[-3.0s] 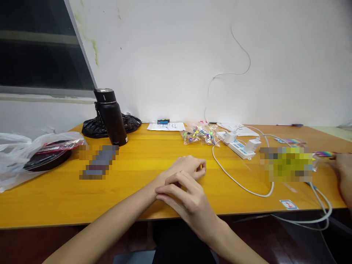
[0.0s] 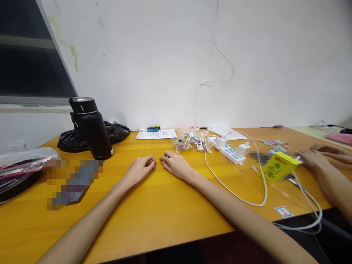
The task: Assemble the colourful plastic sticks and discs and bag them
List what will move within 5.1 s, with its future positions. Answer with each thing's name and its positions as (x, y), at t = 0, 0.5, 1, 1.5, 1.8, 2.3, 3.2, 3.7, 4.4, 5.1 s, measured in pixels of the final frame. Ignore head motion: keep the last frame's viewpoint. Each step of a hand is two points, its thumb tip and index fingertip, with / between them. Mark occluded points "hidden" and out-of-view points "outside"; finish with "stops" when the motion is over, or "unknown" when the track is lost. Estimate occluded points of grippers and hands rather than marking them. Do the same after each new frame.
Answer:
clear bag of colourful plastic parts: (183, 143) (183, 143) (183, 143) (174, 146) (155, 151) (140, 147) (136, 146) (134, 147) (133, 147) (131, 149)
clear bag of colourful plastic parts: (202, 143) (202, 143) (202, 143) (202, 143) (202, 143) (202, 143) (194, 142) (160, 147) (156, 148) (156, 148)
clear bag of colourful plastic parts: (193, 135) (193, 135) (193, 135) (193, 135) (193, 135) (193, 135) (193, 135) (193, 135) (187, 134) (144, 140)
left hand: (156, 162)/(155, 166) (155, 162)/(155, 166) (155, 162)/(155, 167) (154, 161)/(156, 161) (158, 164)/(160, 150) (140, 156)/(143, 147) (137, 152)/(140, 146) (135, 154)/(140, 152) stops
right hand: (163, 162)/(162, 162) (189, 139)/(189, 145) (191, 141)/(190, 137) (179, 147)/(181, 145) (158, 158)/(158, 154) (175, 147)/(172, 149) (194, 147)/(196, 141) (161, 151)/(160, 142) (190, 142)/(187, 134) (151, 146)/(149, 138)

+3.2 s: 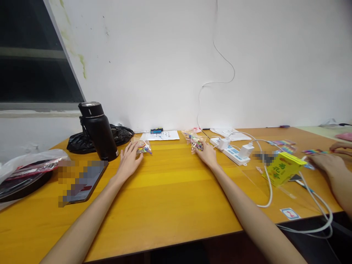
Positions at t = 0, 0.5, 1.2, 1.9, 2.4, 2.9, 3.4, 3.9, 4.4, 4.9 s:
clear bag of colourful plastic parts: (196, 143) (162, 148) (159, 149) stops
clear bag of colourful plastic parts: (191, 135) (191, 135) (189, 135) (147, 142) stops
left hand: (141, 153)/(143, 147) (139, 155)/(143, 153) (140, 154)/(144, 151) (140, 154)/(144, 152) (141, 151)/(146, 151) (146, 161)/(148, 166) stops
right hand: (196, 148)/(198, 142) (164, 153)/(163, 143) (193, 143)/(190, 135) (154, 147)/(152, 140) (174, 144)/(169, 142) (188, 160)/(184, 162) stops

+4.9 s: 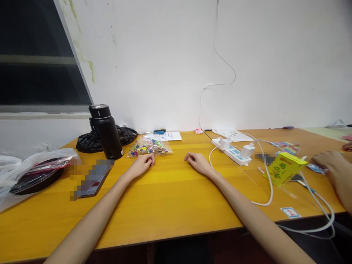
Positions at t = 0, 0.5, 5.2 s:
left hand: (150, 161)/(152, 165) (155, 151)/(159, 150) (147, 144)/(150, 142)
right hand: (189, 159)/(186, 161) (189, 159)/(185, 161) (208, 112)/(199, 116)

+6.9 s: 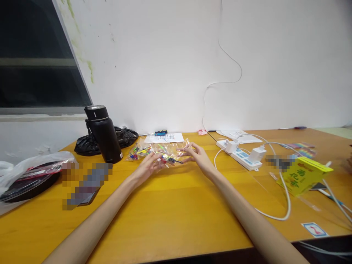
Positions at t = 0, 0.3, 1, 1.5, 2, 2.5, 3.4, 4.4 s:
clear bag of colourful plastic parts: (169, 155) (167, 156) (170, 157) (171, 156) (172, 158) (169, 158) (157, 147) (165, 155)
left hand: (162, 155)/(163, 152) (161, 153)/(161, 151) (164, 158)/(163, 148) (164, 158)/(164, 152) (165, 159)/(165, 152) (162, 158)/(163, 151) (148, 148)/(150, 142) (158, 155)/(161, 146)
right hand: (184, 148)/(186, 150) (186, 149)/(182, 152) (176, 167)/(170, 158) (177, 159)/(173, 156) (176, 160)/(173, 157) (177, 157)/(175, 157) (180, 162)/(178, 162) (184, 157)/(179, 162)

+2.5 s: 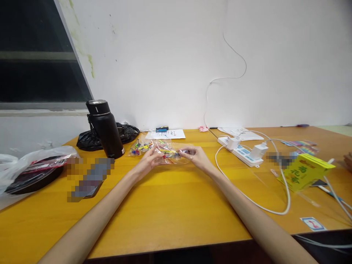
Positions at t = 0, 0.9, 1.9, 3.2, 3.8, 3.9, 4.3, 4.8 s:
clear bag of colourful plastic parts: (171, 154) (159, 143) (167, 150) (168, 153) (155, 143) (155, 144) (157, 146) (161, 148)
left hand: (164, 154)/(164, 147) (150, 144)/(151, 138) (160, 151)/(163, 142) (162, 151)/(165, 145) (148, 142)/(149, 138) (149, 143)/(150, 138) (151, 143)/(152, 139) (154, 146)/(156, 140)
right hand: (179, 153)/(177, 153) (182, 157)/(180, 158) (186, 153)/(181, 157) (181, 154)/(178, 150) (182, 157)/(179, 157) (180, 157)/(178, 158) (178, 158)/(176, 158) (174, 163)/(169, 162)

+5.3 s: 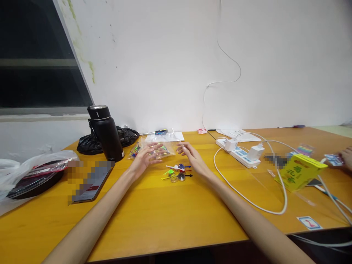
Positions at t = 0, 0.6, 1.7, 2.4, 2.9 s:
clear bag of colourful plastic parts: (161, 145) (168, 152) (167, 152) (176, 146) (179, 147)
left hand: (155, 149)/(158, 143) (161, 152)/(162, 148) (163, 155)/(162, 148) (154, 149)/(153, 142) (158, 155)/(162, 148)
right hand: (183, 148)/(178, 147) (186, 144)/(182, 146) (184, 146)/(182, 150) (191, 143)/(189, 145) (192, 143)/(190, 145)

